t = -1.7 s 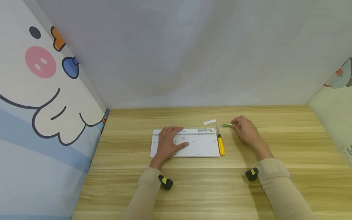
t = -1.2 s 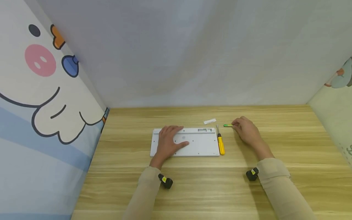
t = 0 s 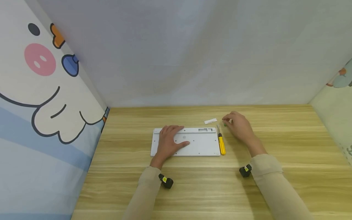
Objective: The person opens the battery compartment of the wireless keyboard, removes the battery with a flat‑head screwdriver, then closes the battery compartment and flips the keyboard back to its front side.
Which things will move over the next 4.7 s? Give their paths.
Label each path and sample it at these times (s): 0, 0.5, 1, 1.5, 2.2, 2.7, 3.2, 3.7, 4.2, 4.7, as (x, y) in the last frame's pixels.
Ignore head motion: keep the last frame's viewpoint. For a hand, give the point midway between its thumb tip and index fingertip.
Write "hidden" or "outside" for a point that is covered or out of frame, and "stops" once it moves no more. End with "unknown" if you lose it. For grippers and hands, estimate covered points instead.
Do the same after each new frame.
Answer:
small white battery cover: (211, 121) (210, 121) (210, 121) (210, 120) (209, 121) (206, 126) (205, 130) stops
right hand: (218, 121) (210, 120) (208, 121) (208, 119) (206, 120) (204, 124) (203, 127) (203, 127) (202, 128) (202, 130)

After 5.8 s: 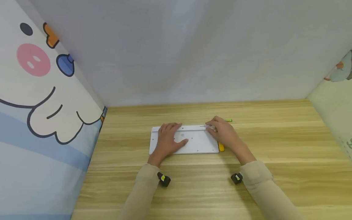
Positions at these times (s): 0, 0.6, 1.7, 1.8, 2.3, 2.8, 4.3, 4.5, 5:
white wireless keyboard: (184, 139) (184, 139) (183, 142) (184, 141) (186, 136) (185, 127) (184, 121) (185, 121) (189, 122)
left hand: (182, 130) (196, 132) (212, 139) (212, 139) (214, 132) (211, 119) (189, 102) stops
right hand: (202, 127) (215, 134) (219, 138) (219, 138) (219, 137) (219, 137) (213, 134) (206, 136) (192, 139)

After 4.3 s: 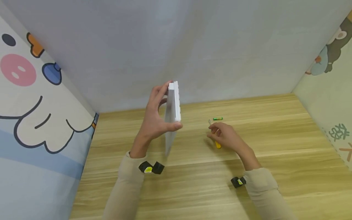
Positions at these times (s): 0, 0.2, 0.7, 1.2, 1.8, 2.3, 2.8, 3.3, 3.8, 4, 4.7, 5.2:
white wireless keyboard: (172, 119) (173, 119) (176, 120) (175, 123) (175, 124) (175, 125) (173, 125) (172, 126) (172, 128) (173, 130) (175, 135) (176, 136)
left hand: (175, 101) (173, 102) (174, 102) (168, 101) (159, 107) (148, 111) (142, 117) (138, 125) (139, 130) (141, 132) (146, 137) (147, 138)
right hand: (205, 131) (198, 134) (184, 138) (178, 141) (184, 140) (192, 136) (198, 131) (201, 129) (202, 127) (202, 127) (200, 131) (199, 133)

